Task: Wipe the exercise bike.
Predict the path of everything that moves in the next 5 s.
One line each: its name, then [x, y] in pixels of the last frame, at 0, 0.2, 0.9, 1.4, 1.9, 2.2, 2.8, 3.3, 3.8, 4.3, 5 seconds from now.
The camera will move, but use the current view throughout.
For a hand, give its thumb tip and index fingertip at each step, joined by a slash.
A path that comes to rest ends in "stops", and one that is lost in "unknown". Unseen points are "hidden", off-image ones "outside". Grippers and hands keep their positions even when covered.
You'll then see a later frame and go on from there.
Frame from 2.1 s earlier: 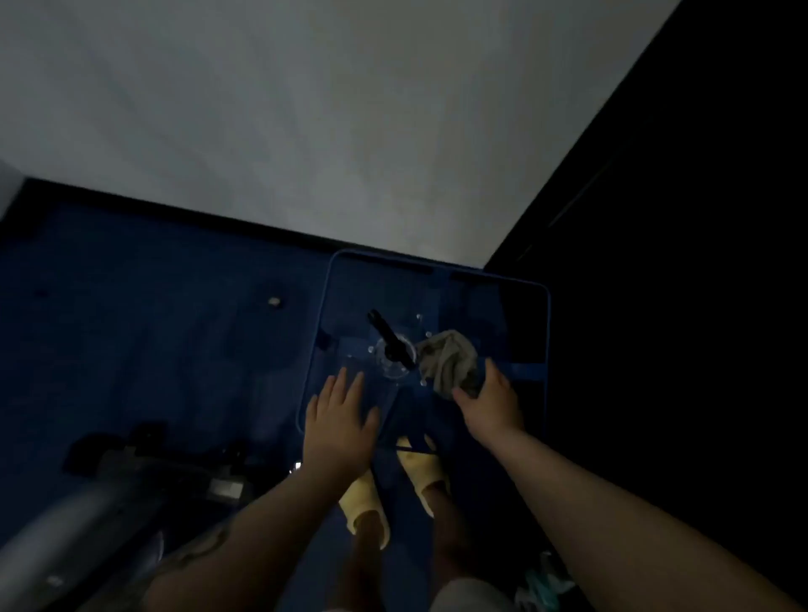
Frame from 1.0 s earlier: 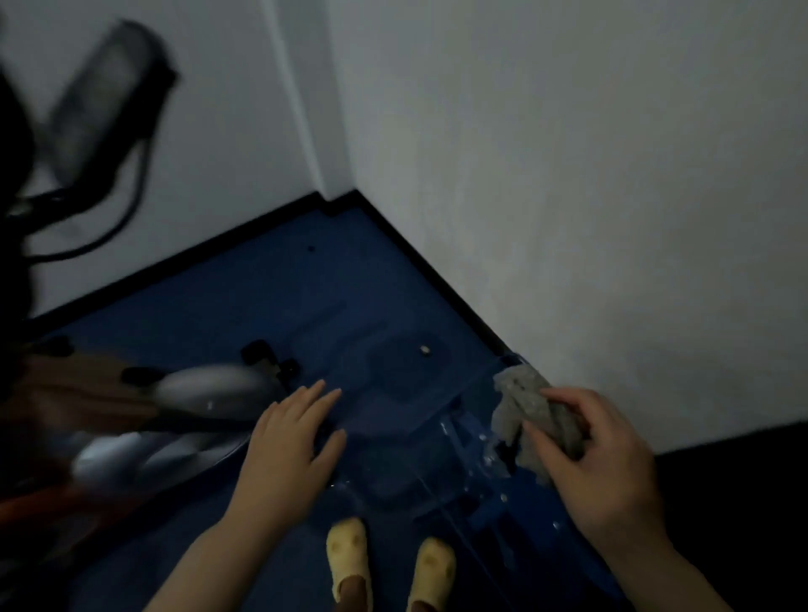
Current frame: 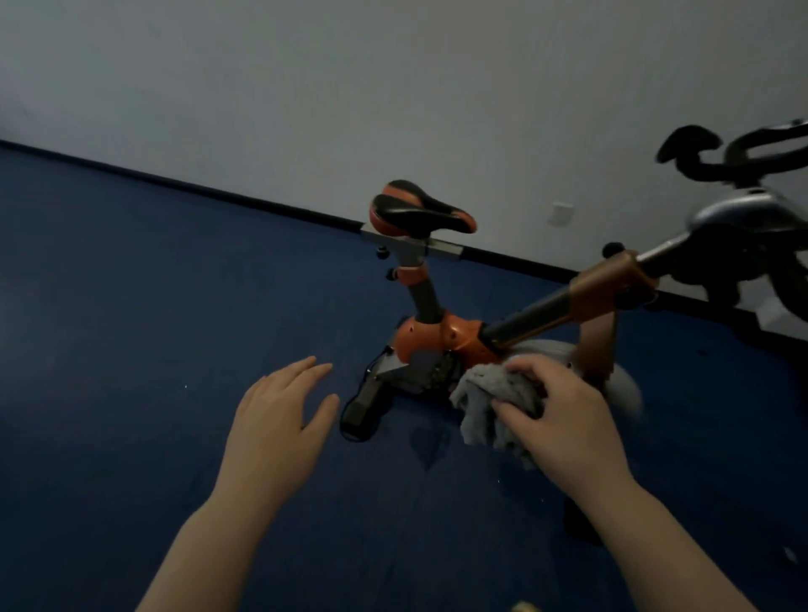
grey rag: [492, 406] [414, 351] [308, 199] [280, 141] [317, 115] [350, 107] [428, 98] [504, 100] [592, 98] [665, 87] [673, 128]
left hand: [334, 396]/[329, 363] [291, 361]/[289, 332] [229, 221]/[229, 211] [213, 151]/[219, 144] [288, 115]/[296, 110] [334, 106]/[343, 103] [427, 87]/[439, 86] [507, 89]/[522, 88] [603, 99]/[621, 102] [683, 89]/[706, 92] [706, 113]/[730, 119]
right hand: [496, 406]/[499, 373] [419, 352]/[418, 323] [309, 198]/[309, 181] [284, 144]/[283, 127] [318, 117]/[321, 105] [353, 109]/[356, 97] [429, 101]/[436, 89] [507, 103]/[513, 91] [591, 101]/[604, 88] [677, 82]/[687, 67] [685, 128]/[697, 115]

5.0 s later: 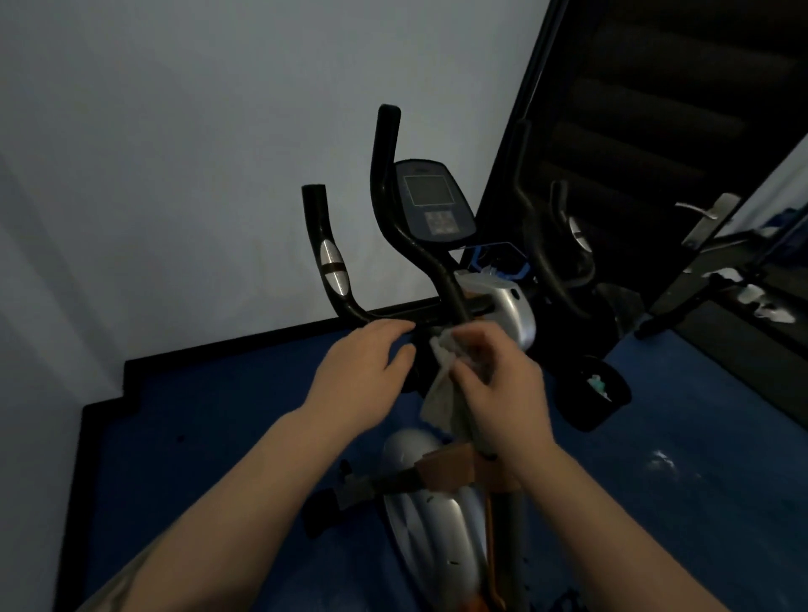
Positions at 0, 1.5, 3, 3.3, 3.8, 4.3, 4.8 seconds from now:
grey rag: [452, 382] [463, 354] [435, 366] [454, 354] [491, 314] [460, 293] [459, 292]
left hand: [414, 341]/[415, 314] [419, 352]/[423, 322] [406, 331]/[433, 325] [409, 334]/[434, 322] [428, 326]/[435, 300] [456, 320]/[440, 297] [452, 316]/[436, 294]
right hand: [447, 365]/[444, 347] [463, 363]/[460, 327] [422, 366]/[417, 340] [447, 342]/[435, 317] [485, 306]/[487, 280] [449, 291]/[451, 276] [447, 295]/[450, 278]

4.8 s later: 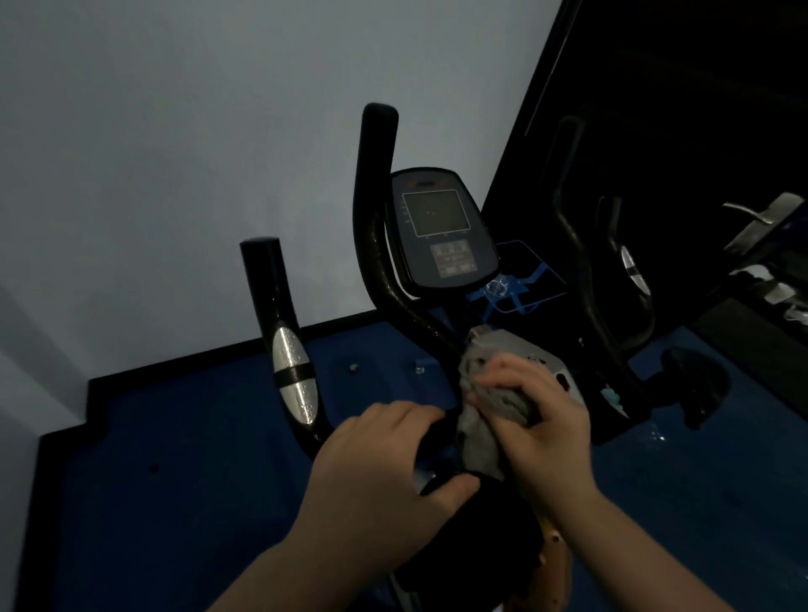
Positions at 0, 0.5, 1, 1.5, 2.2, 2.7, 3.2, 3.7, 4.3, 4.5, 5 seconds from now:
grey rag: [487, 401] [465, 391] [386, 311] [375, 278] [412, 177] [419, 195] [363, 151] [364, 217] [396, 300] [462, 351] [558, 440]
left hand: [484, 480]/[453, 408] [359, 305]/[352, 276] [315, 260]/[311, 245] [307, 264]/[308, 241] [309, 266]/[310, 245] [312, 265]/[314, 246] [310, 265]/[314, 243] [314, 268]/[309, 241] [318, 268]/[312, 240] [369, 325]/[368, 295] [456, 408]/[455, 375]
right hand: [469, 402]/[474, 381] [446, 372]/[452, 358] [370, 275]/[367, 260] [359, 232]/[361, 227] [399, 137]/[402, 104] [409, 155]/[415, 132] [358, 140]/[346, 113] [355, 190]/[340, 179] [383, 314]/[363, 291] [444, 378]/[429, 351] [527, 429]/[522, 404]

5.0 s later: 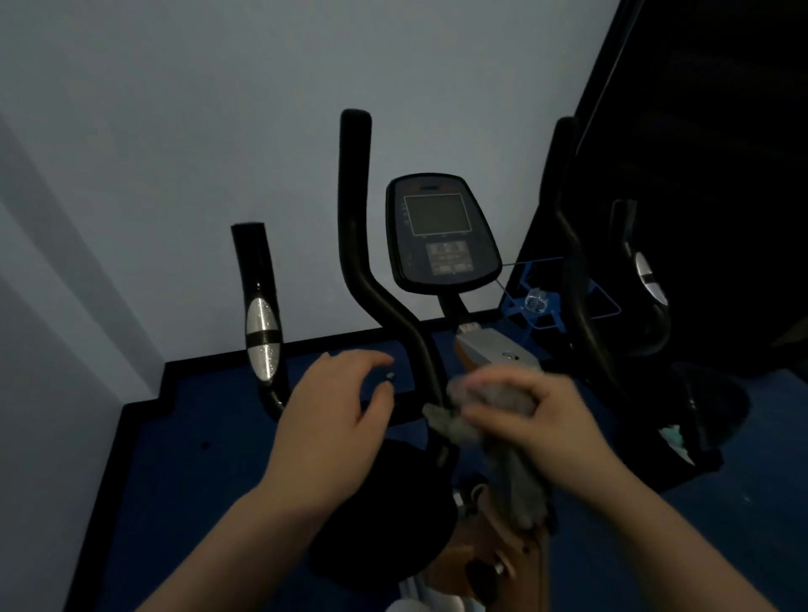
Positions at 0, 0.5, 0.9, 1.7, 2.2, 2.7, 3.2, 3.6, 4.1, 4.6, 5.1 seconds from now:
grey rag: [492, 423] [476, 371] [398, 385] [318, 427] [288, 446] [249, 397] [239, 373] [239, 322] [229, 252] [230, 244] [253, 325]
left hand: [394, 380]/[403, 352] [388, 379]/[392, 356] [341, 384]/[342, 347] [265, 418]/[253, 370] [246, 376]/[254, 322] [204, 335]/[236, 291] [198, 324]/[221, 275] [209, 268]/[219, 213] [194, 215]/[217, 210] [210, 227]/[248, 209] [236, 248]/[266, 222]
right hand: [465, 409]/[459, 384] [476, 366]/[459, 351] [398, 428]/[368, 402] [303, 433]/[300, 414] [273, 414]/[297, 414] [228, 381]/[281, 357] [240, 345]/[266, 329] [232, 294]/[259, 282] [238, 234]/[231, 196] [231, 255]/[244, 233] [253, 313]/[281, 306]

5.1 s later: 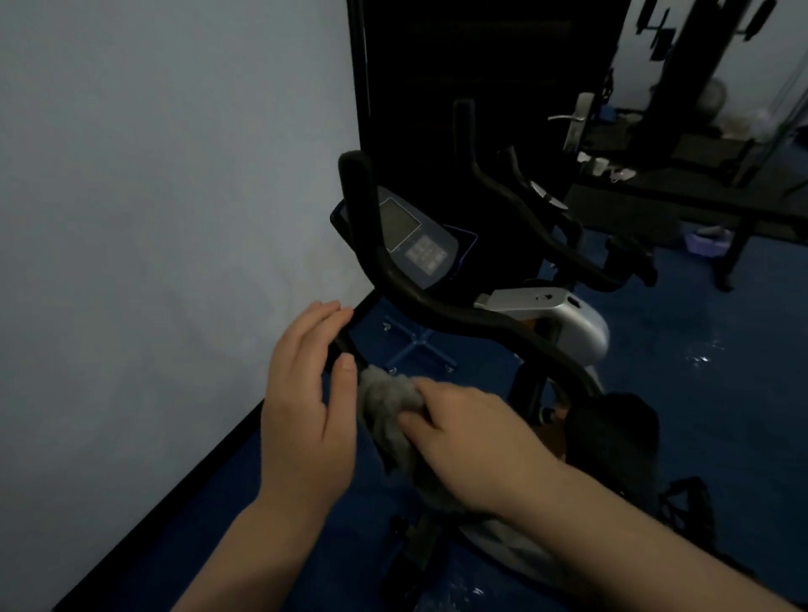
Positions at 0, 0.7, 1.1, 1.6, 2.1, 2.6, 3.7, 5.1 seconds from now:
grey rag: [391, 416] [374, 409] [510, 467] [496, 486] outside outside hidden outside
left hand: [340, 353]/[349, 309] [346, 336]/[362, 304] [384, 367]/[394, 341] [415, 446]/[411, 380] outside outside outside outside
right hand: [394, 404]/[391, 382] [369, 403]/[359, 344] [516, 426]/[470, 399] [485, 481]/[482, 440] outside outside unknown

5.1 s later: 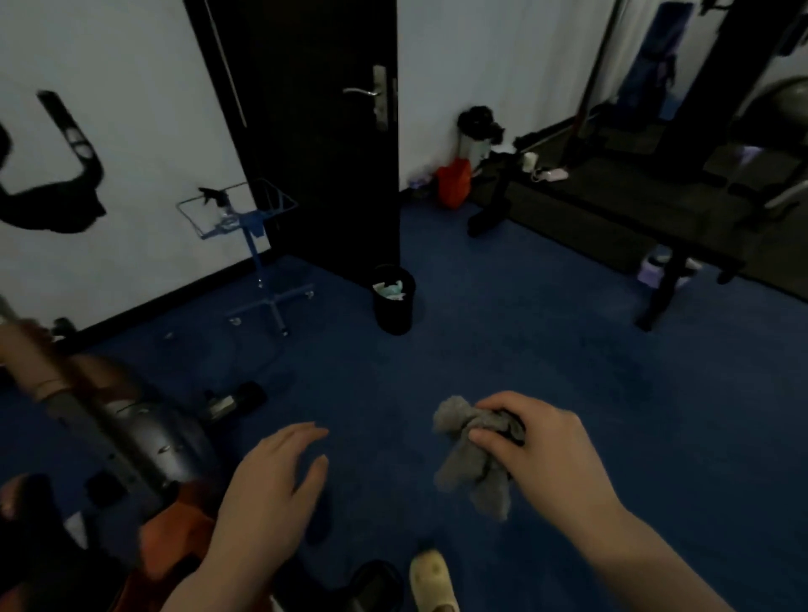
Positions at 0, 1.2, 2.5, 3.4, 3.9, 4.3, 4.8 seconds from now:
grey rag: [475, 449] [301, 166] [30, 186] [43, 208] [68, 189] [66, 178] [56, 189]
left hand: [325, 458]/[328, 431] [264, 216]/[252, 209] [29, 195]/[6, 188] [16, 211]/[18, 193] [27, 192]/[16, 180] [17, 176]/outside [10, 185]/outside
right hand: [472, 433]/[472, 420] [293, 163]/[287, 157] [57, 192]/[37, 192] [53, 209]/[35, 214] [66, 195]/[62, 199] [82, 182]/[57, 181] [40, 186]/[45, 193]

